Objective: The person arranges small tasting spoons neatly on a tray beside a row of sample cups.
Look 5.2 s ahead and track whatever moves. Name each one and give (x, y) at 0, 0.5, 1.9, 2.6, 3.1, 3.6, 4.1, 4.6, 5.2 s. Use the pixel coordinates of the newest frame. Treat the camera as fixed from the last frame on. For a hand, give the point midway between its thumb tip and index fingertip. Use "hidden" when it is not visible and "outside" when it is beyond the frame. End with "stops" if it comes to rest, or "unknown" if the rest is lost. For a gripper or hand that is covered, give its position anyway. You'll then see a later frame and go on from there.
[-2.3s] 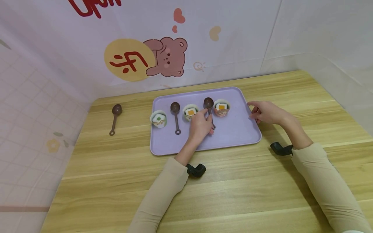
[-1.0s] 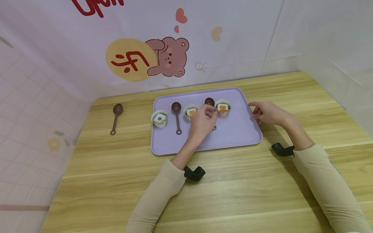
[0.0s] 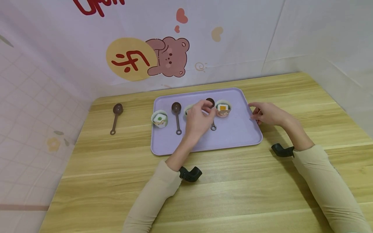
left hand: (215, 107) (209, 104) (187, 99) (175, 92) (165, 88) (154, 86) (142, 84) (133, 84) (122, 86)

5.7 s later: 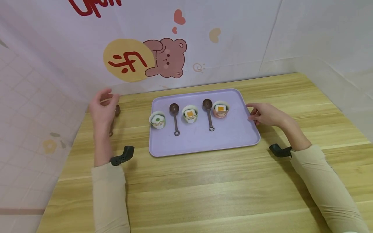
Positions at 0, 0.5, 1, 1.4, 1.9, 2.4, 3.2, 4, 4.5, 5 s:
left hand: (114, 91) (109, 97) (108, 104) (106, 108) (108, 112) (110, 116) (112, 120) (114, 121) (114, 118) (113, 115)

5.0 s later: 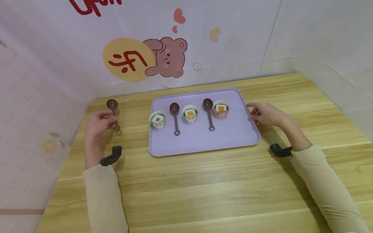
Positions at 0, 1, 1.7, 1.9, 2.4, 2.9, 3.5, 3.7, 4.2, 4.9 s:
brown plastic spoon: (115, 115) (119, 108) (123, 105) (125, 104) (131, 101) (136, 100) (143, 96) (145, 95) (152, 93) (162, 91)
left hand: (113, 115) (117, 109) (122, 106) (124, 106) (130, 103) (135, 101) (143, 98) (145, 97) (152, 96) (163, 94)

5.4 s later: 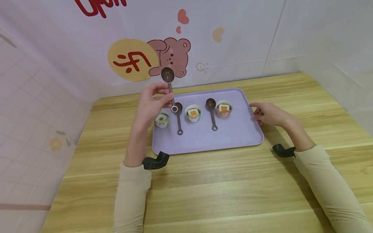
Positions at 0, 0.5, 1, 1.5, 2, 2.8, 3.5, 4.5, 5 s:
brown plastic spoon: (170, 88) (177, 86) (186, 87) (197, 85) (205, 86) (218, 88) (227, 92) (240, 99) (241, 101)
left hand: (172, 91) (178, 89) (187, 89) (198, 88) (207, 88) (220, 91) (230, 93) (242, 101) (244, 102)

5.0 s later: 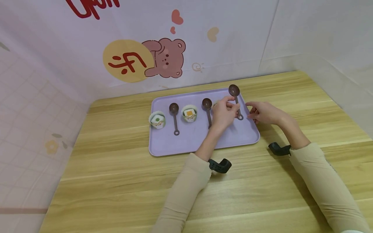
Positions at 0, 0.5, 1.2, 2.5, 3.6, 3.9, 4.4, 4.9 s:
brown plastic spoon: (237, 100) (240, 102) (241, 105) (239, 109) (237, 109) stops
left hand: (239, 101) (242, 102) (243, 105) (242, 112) (240, 112) (240, 113) (241, 110) (244, 106)

